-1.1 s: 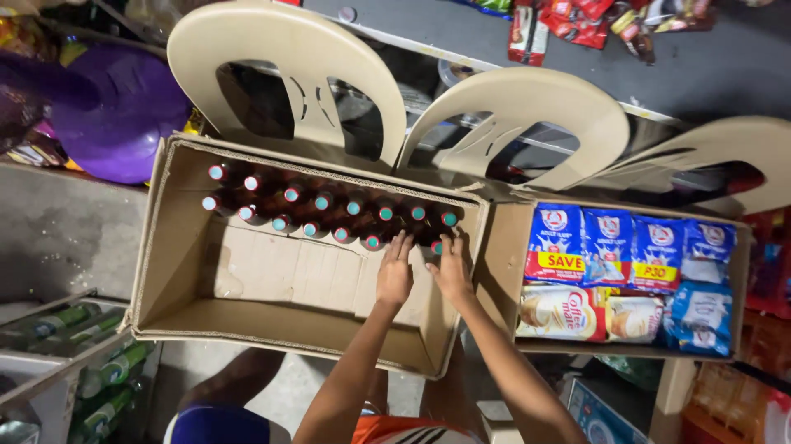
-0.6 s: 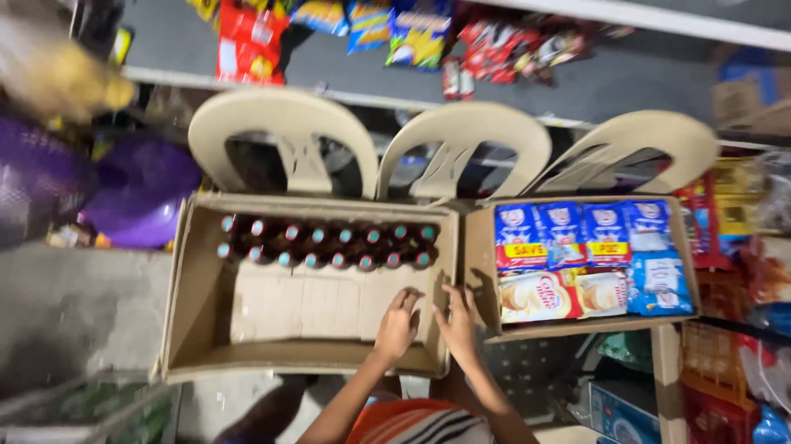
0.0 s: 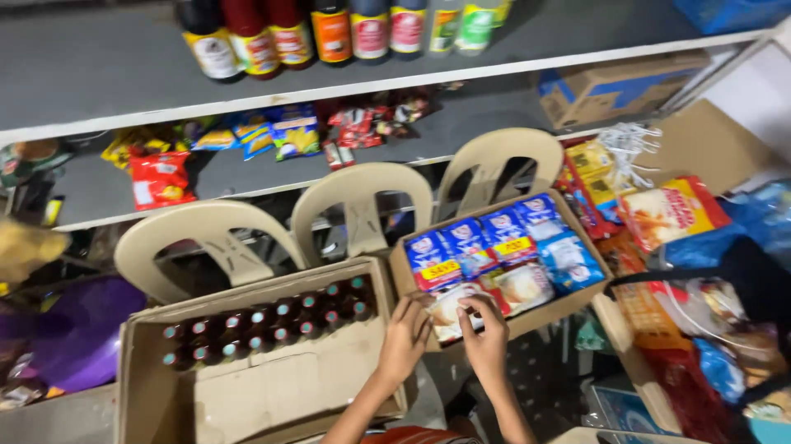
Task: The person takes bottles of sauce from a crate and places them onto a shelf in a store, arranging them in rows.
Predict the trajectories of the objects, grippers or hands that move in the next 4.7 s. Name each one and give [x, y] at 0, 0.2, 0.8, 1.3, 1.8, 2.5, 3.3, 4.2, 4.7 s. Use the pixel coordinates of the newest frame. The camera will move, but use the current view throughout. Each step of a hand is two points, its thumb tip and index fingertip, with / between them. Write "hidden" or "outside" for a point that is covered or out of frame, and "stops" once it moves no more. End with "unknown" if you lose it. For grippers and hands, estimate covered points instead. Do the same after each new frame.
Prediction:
dark sauce bottle with red cap and yellow label: hidden outside outside outside outside outside outside outside [686, 38]
left hand: [430, 319]/[431, 301] [483, 297]/[481, 290] [619, 250]/[615, 247] [625, 153]/[609, 171] [682, 68]/[674, 75] outside outside outside outside
right hand: [461, 309]/[463, 301] [527, 295]/[530, 289] [655, 268]/[643, 284] [699, 182]/[691, 177] [773, 43]/[768, 40] outside outside outside outside

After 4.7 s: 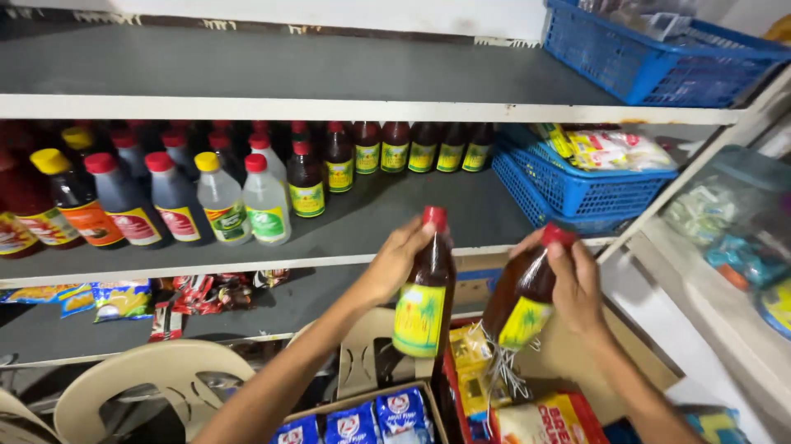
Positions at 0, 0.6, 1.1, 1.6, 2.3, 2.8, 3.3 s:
dark sauce bottle with red cap and yellow label: [425, 290] [345, 418] outside outside outside outside outside
dark sauce bottle with red cap and yellow label: [524, 295] outside outside outside outside outside outside
left hand: [431, 226]/[444, 236] [335, 349]/[353, 353] [243, 404]/[278, 412] outside outside outside outside
right hand: [550, 241]/[527, 247] [476, 368]/[453, 377] [446, 443]/[425, 443] outside outside outside outside

